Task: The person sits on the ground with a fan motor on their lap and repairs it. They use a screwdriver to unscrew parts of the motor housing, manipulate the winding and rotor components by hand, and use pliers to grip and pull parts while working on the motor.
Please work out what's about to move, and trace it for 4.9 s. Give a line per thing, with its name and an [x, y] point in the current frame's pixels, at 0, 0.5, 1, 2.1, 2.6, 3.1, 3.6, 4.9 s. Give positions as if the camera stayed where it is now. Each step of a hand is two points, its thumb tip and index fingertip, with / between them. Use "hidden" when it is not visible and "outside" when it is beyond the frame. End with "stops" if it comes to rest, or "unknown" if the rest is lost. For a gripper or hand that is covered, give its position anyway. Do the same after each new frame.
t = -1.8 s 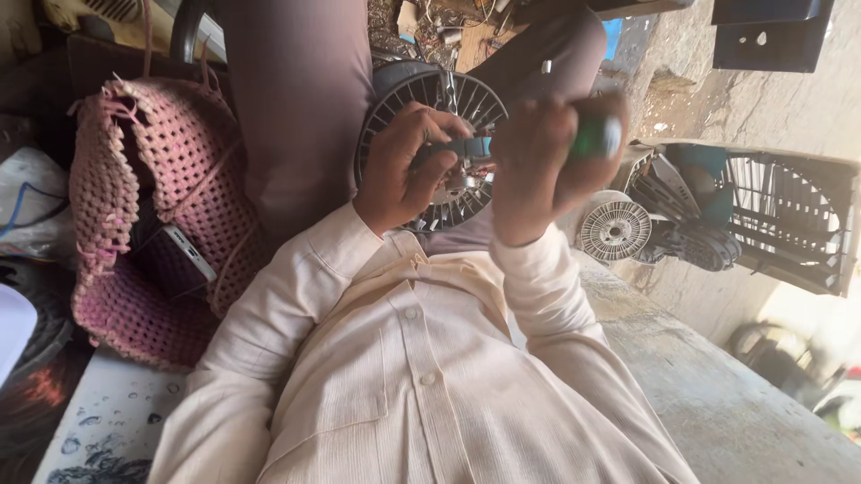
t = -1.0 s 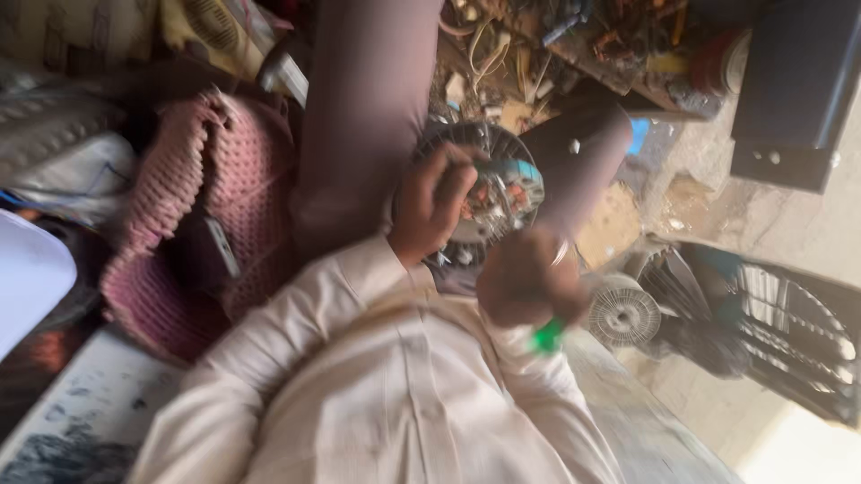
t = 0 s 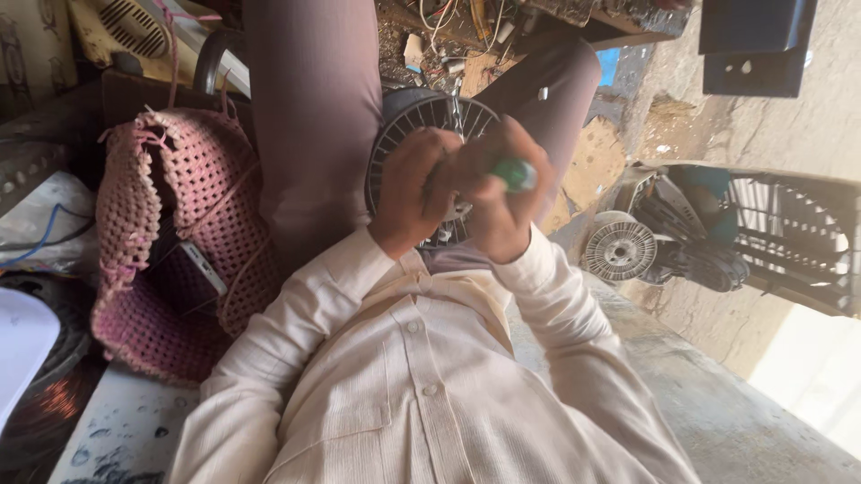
green-handled screwdriver: [500, 175] [521, 207] [538, 170] [531, 243] [489, 272] [548, 191] [543, 125] [513, 119]
teal motor stator with copper windings and shaft: [455, 186] [462, 192] [457, 167] [452, 186] [447, 169] [447, 178] [450, 167] [440, 172]
left hand: [455, 163]/[458, 155] [469, 178]/[468, 168] [518, 88]/[493, 86] [495, 113]/[471, 116] [493, 113]/[469, 118] [484, 156]/[486, 147] [443, 165]/[450, 153] [444, 169]/[457, 146]
right hand: [485, 181]/[488, 167] [542, 206]/[520, 185] [560, 183]/[554, 138] [526, 257]/[518, 228] [514, 306]/[502, 285] [651, 208]/[594, 195] [590, 112]/[547, 112] [491, 99]/[487, 113]

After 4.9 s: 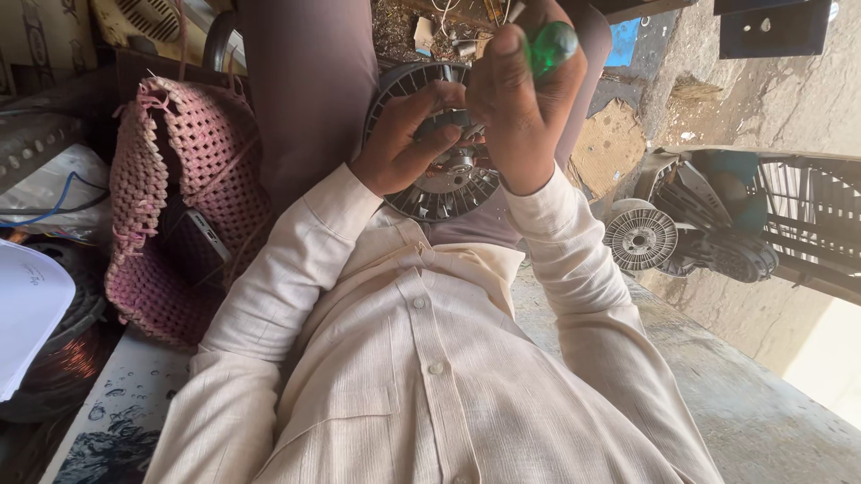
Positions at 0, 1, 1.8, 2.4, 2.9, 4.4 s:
green-handled screwdriver: [535, 60] [541, 57] [515, 192] [495, 211] [518, 187] hidden
left hand: [459, 133]/[473, 109] [508, 114]/[516, 70] [510, 95]/[482, 88] [500, 93]/[468, 89] [479, 77]/[475, 69] [426, 117]/[444, 110]
right hand: [509, 34]/[506, 57] [518, 38]/[514, 43] [500, 153]/[522, 120] [498, 227]/[492, 211] [476, 169]/[493, 163] [570, 38]/[576, 34]

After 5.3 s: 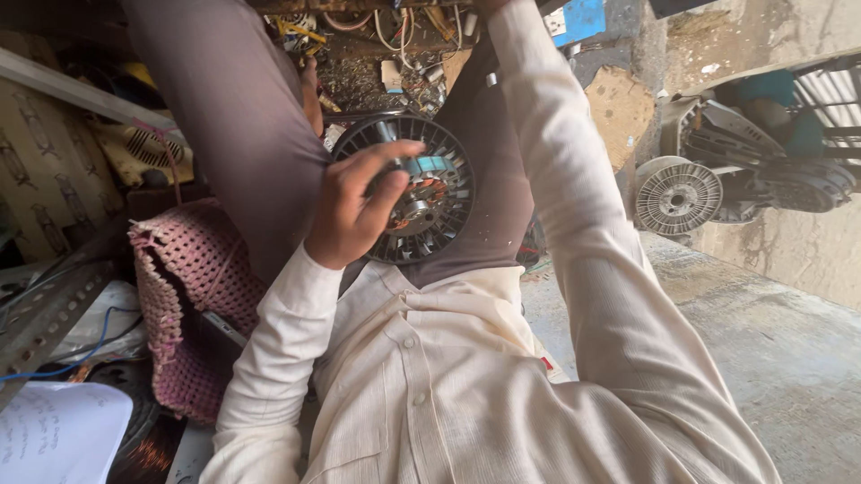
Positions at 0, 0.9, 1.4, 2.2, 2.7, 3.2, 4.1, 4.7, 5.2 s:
green-handled screwdriver: hidden [470, 140] [361, 130] hidden hidden hidden hidden hidden [409, 242]
teal motor stator with copper windings and shaft: [414, 180] [407, 179] [411, 187] [414, 181] [417, 182] [408, 182] [434, 174] [437, 181] hidden
left hand: [397, 171]/[408, 151] [409, 112]/[427, 109] [409, 170]/[420, 140] [410, 153]/[416, 142] [410, 155]/[411, 139] [441, 83]/[428, 80] [452, 108]/[435, 104] [462, 107]/[442, 113] unknown
right hand: [485, 16]/[504, 13] [505, 138]/[457, 138] [324, 184]/[367, 126] [157, 183]/[242, 106] [216, 137]/[265, 96] [320, 94]/[343, 135] [497, 173]/[478, 207] [473, 244]/[467, 244] [412, 293]/[430, 290]

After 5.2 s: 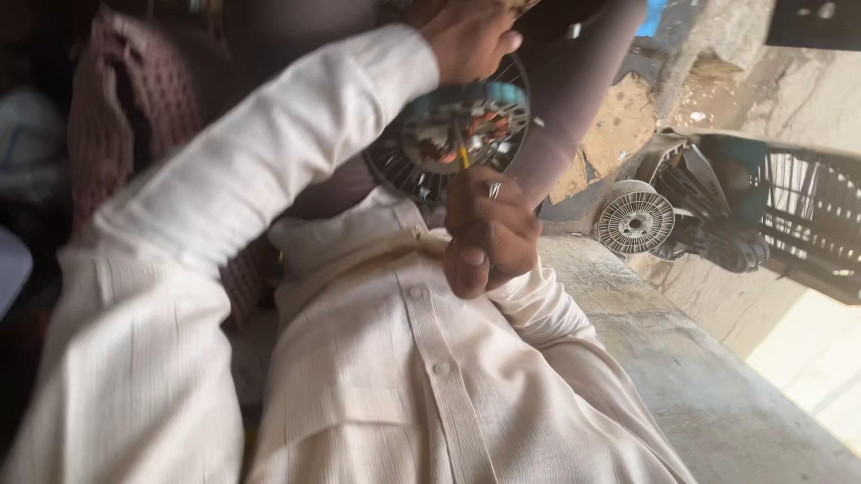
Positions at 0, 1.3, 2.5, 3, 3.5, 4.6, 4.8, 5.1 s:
green-handled screwdriver: [470, 175] [575, 86] [552, 34] [557, 47] [533, 56] [489, 206] [543, 186] [531, 191]
teal motor stator with copper windings and shaft: hidden [480, 104] [486, 117] [488, 118] [481, 118] [447, 99] [451, 104] [455, 109]
right hand: [462, 233]/[466, 235] outside/[674, 29] unknown

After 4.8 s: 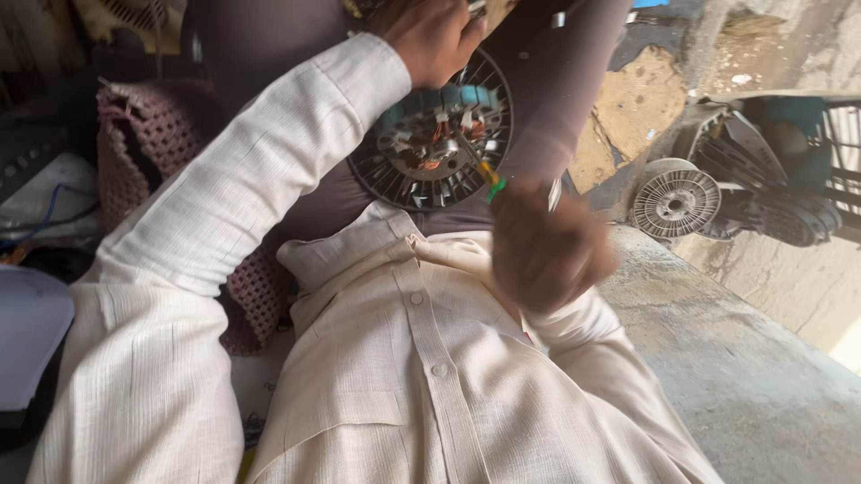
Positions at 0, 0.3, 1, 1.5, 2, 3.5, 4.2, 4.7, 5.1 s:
green-handled screwdriver: [495, 186] [489, 191] [477, 201] [580, 126] [542, 88] [540, 113] [515, 119] [536, 114] [517, 117]
teal motor stator with copper windings and shaft: [439, 113] [443, 117] [441, 113] [462, 109] [448, 110] [458, 112] [453, 110] stops
left hand: [492, 20]/[469, 18] [489, 24]/[458, 31] [483, 20]/[456, 27] [479, 107]/[494, 72] [432, 109]/[443, 82] [440, 107]/[446, 81] [439, 112]/[447, 80] stops
right hand: [586, 227]/[546, 235] [562, 109]/[532, 165] [504, 278]/[482, 275] [751, 93]/[678, 133] outside/[633, 51] [739, 91]/[666, 134] [665, 54]/[604, 117] [693, 54]/[641, 107] [638, 45]/[596, 112]

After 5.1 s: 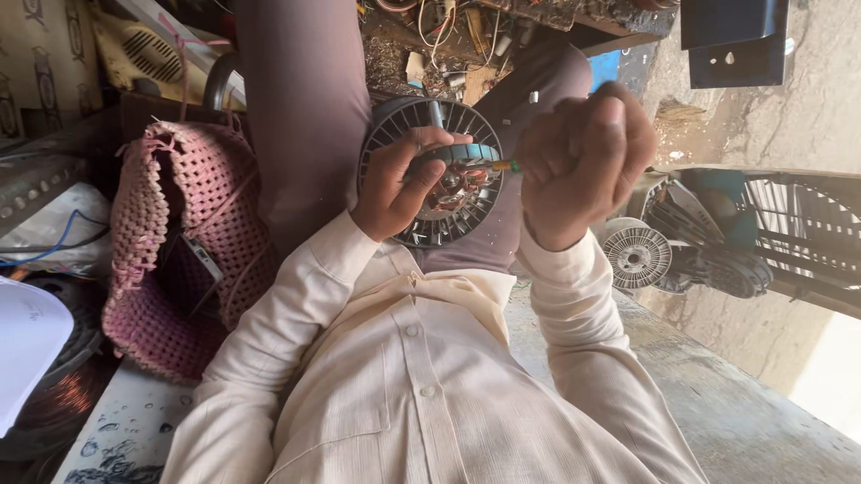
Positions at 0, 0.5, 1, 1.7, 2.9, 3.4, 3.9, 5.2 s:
green-handled screwdriver: [515, 165] [495, 164] [476, 197] [452, 239] [522, 156] [497, 180] [473, 203] [553, 172]
teal motor stator with copper windings and shaft: [455, 164] [452, 167] [442, 182] hidden [457, 168] [456, 170] [458, 161] [468, 166]
left hand: [441, 162]/[450, 140] [440, 168]/[450, 138] [482, 102]/[470, 96] unknown
right hand: [607, 115]/[577, 164] [581, 117]/[555, 159] [552, 159]/[531, 191] [476, 299]/[463, 292] [613, 76]/[585, 127] [542, 213]/[530, 214] [477, 227]/[474, 231] [681, 140]/[632, 168]

